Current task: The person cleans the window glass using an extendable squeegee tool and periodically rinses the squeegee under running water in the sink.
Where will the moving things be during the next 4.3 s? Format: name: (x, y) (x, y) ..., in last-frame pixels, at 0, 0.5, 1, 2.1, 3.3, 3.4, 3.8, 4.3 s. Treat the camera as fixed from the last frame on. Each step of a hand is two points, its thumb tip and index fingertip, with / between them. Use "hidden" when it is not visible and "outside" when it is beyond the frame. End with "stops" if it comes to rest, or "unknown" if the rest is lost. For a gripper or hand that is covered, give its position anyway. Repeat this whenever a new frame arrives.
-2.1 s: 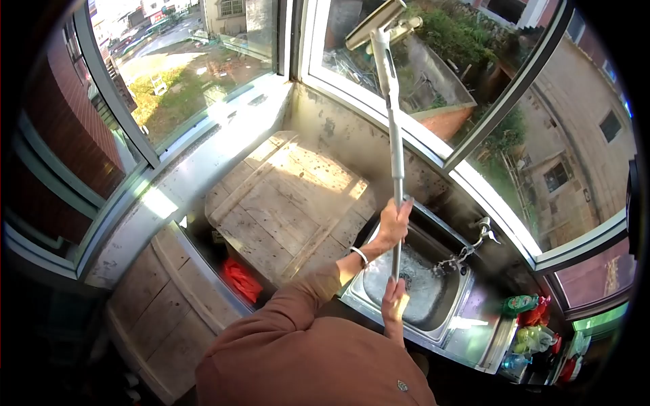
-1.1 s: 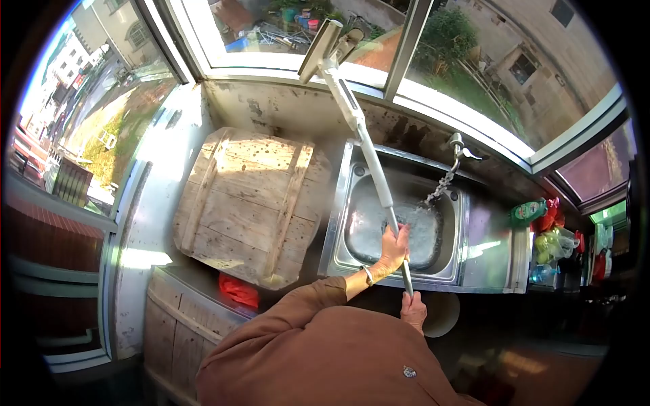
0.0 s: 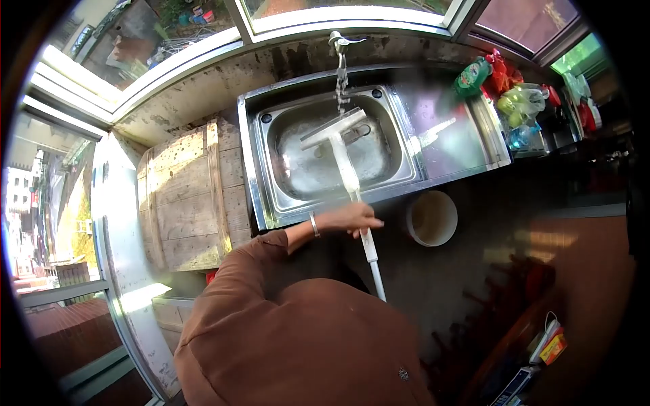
long-handled window squeegee: (374, 266) (358, 262) (359, 245) (363, 234) (245, 71) (159, 27) hidden (185, 75)
left hand: (381, 225)/(367, 226) (390, 54)/(369, 40) (346, 94)/(335, 83) (380, 230)/(376, 244) (234, 60)/(247, 57) (161, 19)/(182, 23) unknown
right hand: (442, 313)/(445, 321) (485, 282)/(486, 293) (493, 272)/(494, 283) (477, 241)/(480, 252) (337, 233)/(343, 241) (262, 165)/(269, 180) unknown

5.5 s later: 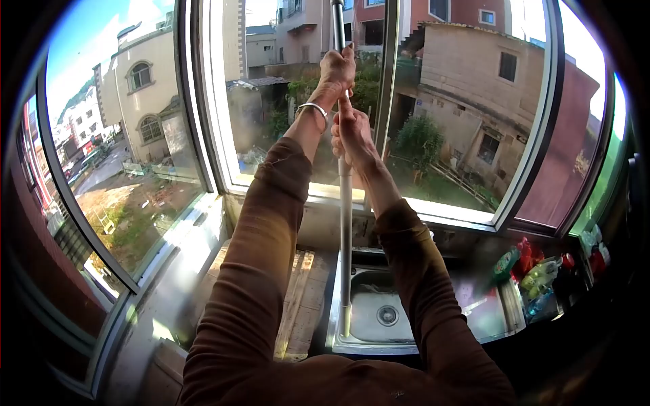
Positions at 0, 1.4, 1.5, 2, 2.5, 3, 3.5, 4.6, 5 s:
long-handled window squeegee: (342, 61) (295, 128) (276, 60) (258, 85) (286, 209) (290, 235) (280, 17) (287, 174) (266, 37)
left hand: (352, 46)/(350, 72) (299, 143)/(304, 156) (280, 66)/(289, 81) (264, 88)/(267, 105) (286, 227)/(292, 238) (296, 264)/(302, 276) (272, 187)/(292, 173) (292, 280)/(303, 293) (262, 97)/(275, 121)
right hand: (347, 96)/(338, 126) (296, 199)/(291, 220) (278, 117)/(274, 144) (260, 134)/(258, 155) (293, 273)/(294, 284) (301, 304)/(299, 311) (285, 25)/(278, 47) (283, 224)/(281, 238) (269, 44)/(267, 66)

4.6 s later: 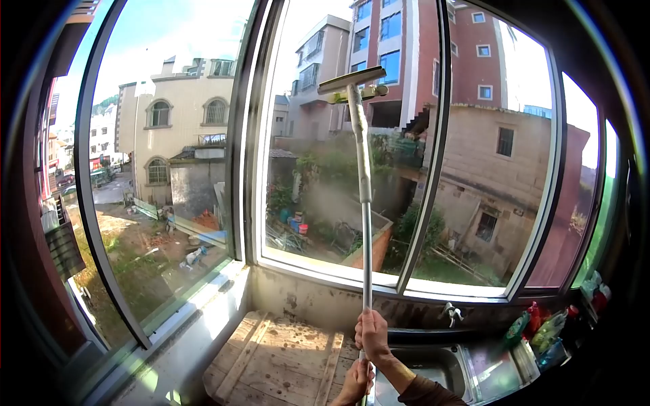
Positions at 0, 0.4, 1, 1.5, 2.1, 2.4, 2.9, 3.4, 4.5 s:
long-handled window squeegee: (367, 259) (374, 125) (331, 88) (312, 98) (295, 105) (298, 147) (306, 200) (313, 114) (396, 72)
left hand: (362, 358)/(369, 368) (369, 184)/(374, 209) (324, 125)/(325, 150) (314, 133)/(314, 154) (294, 157)/(294, 166) (297, 201)/(302, 221) (312, 263)/(320, 280) (319, 141)/(325, 159) (412, 103)/(417, 107)
right hand: (367, 306)/(361, 319) (371, 131)/(363, 152) (326, 85)/(320, 100) (303, 93)/(300, 105) (288, 101)/(287, 116) (291, 156)/(292, 170) (303, 214)/(305, 227) (309, 121)/(307, 117) (396, 78)/(394, 63)

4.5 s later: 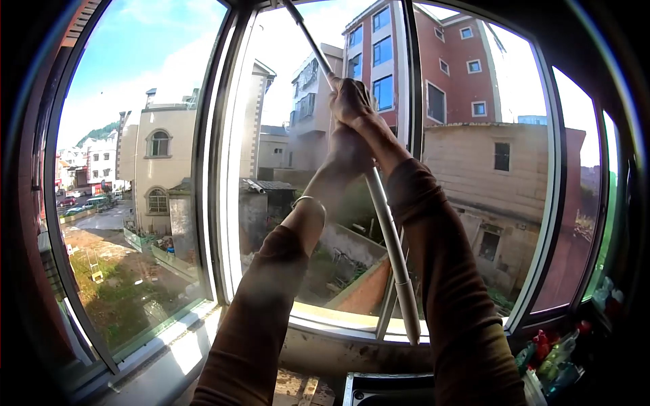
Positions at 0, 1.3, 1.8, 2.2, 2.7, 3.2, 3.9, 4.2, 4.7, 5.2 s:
long-handled window squeegee: (335, 86) (434, 164) (417, 279) (408, 330) (399, 375) outside outside (422, 384) (447, 237) (429, 118)
left hand: (357, 122)/(367, 126) (418, 225)/(433, 261) (387, 363)/(396, 387) outside outside outside unknown
right hand: (336, 94)/(334, 77) (420, 144)/(435, 137) (405, 286)/(425, 264) (387, 361)/(409, 339) outside/(393, 405) outside outside outside (437, 262)/(451, 230) (417, 103)/(420, 100)

